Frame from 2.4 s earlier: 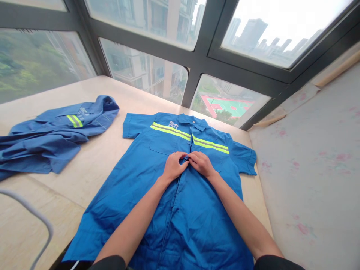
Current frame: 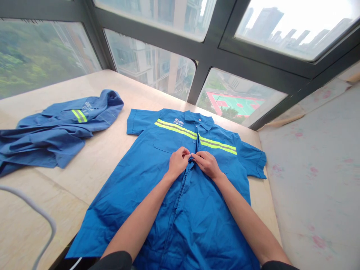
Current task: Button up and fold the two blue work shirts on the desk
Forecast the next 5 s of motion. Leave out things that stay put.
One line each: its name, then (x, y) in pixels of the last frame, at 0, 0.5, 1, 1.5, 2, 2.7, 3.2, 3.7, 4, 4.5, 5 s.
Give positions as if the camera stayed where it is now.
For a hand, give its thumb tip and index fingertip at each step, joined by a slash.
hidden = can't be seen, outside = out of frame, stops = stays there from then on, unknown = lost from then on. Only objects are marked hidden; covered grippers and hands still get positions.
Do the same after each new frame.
left hand: (189, 155)/(190, 155) (193, 161)/(192, 156) (189, 160)/(192, 157) (189, 161)/(191, 159) (188, 159)/(191, 155) (187, 157)/(191, 153) (187, 157)/(190, 155) (187, 166)/(185, 155) (183, 166)/(186, 153) (187, 169)/(190, 158) (186, 168)/(188, 156)
right hand: (194, 159)/(189, 156) (194, 158)/(190, 157) (194, 158)/(190, 158) (195, 158)/(190, 157) (196, 158)/(195, 155) (190, 160)/(190, 158) (192, 158)/(192, 158) (199, 152)/(198, 154) (200, 152)/(197, 151) (199, 152)/(196, 150) (198, 153)/(194, 152)

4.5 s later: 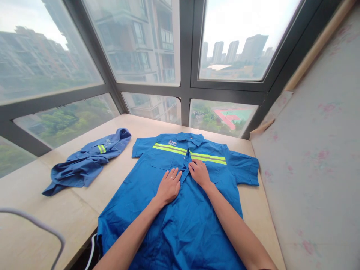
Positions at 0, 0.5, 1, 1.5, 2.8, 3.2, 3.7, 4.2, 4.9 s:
blue short-sleeved work shirt with yellow stripes: (179, 194) (179, 191) (177, 188) (177, 187) (181, 179) stops
left hand: (178, 182)/(182, 172) (179, 182)/(180, 171) (179, 183)/(180, 171) (180, 181)/(181, 168) (185, 156)/(186, 159) stops
right hand: (190, 166)/(188, 165) (189, 167)/(185, 167) (186, 160)/(180, 160) (187, 156)/(186, 157) (188, 157)/(187, 159) (188, 156)/(185, 158) (188, 156)/(186, 158) (188, 156)/(183, 155) (188, 156)/(184, 155)

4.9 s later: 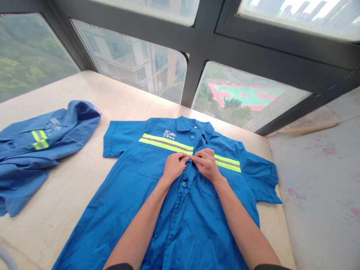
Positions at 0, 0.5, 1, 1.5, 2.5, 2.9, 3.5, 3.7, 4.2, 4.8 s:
right hand: (193, 158)/(186, 157) (192, 159)/(189, 160) (191, 159)/(193, 162) (192, 159)/(191, 160) (191, 159)/(190, 160) (193, 158)/(190, 161) (192, 159)/(190, 160) (192, 162)/(190, 161) (192, 160)/(190, 160) (194, 158)/(194, 159)

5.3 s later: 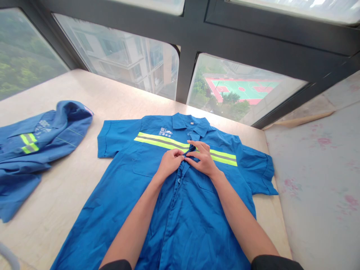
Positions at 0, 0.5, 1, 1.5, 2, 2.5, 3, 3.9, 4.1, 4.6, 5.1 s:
left hand: (182, 158)/(185, 157) (184, 157)/(185, 159) (183, 156)/(185, 159) (183, 155)/(184, 161) (182, 155)/(183, 156) (181, 155)/(183, 155) (181, 156)/(185, 155) (181, 155)/(185, 149) stops
right hand: (186, 157)/(186, 157) (185, 159)/(186, 158) (186, 159)/(187, 160) (187, 155)/(185, 159) (188, 154)/(185, 155) (184, 159)/(183, 158) (186, 157)/(184, 157) (185, 156)/(186, 158) (190, 150)/(188, 151) (199, 147)/(201, 139) (197, 146)/(199, 135)

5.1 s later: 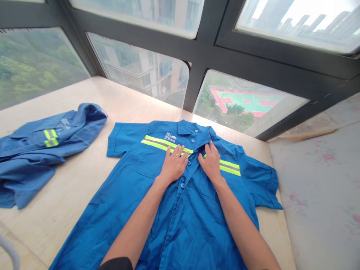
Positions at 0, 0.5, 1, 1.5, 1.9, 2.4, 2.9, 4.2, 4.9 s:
blue short-sleeved work shirt with yellow stripes: (181, 191) (181, 191) (181, 187) (182, 186) stops
left hand: (187, 160)/(189, 152) (187, 160)/(187, 149) (190, 139)/(191, 140) (190, 139)/(193, 140) (191, 138)/(194, 139) (192, 137)/(194, 138) (197, 141)/(195, 139) (192, 142)/(195, 142) (192, 142)/(195, 141)
right hand: (201, 153)/(204, 142) (201, 148)/(199, 142) (196, 138)/(192, 140) (197, 140)/(194, 142) (198, 138)/(195, 141) (197, 138)/(194, 140) (198, 137)/(193, 138) (197, 139)/(194, 142) (197, 139)/(194, 142)

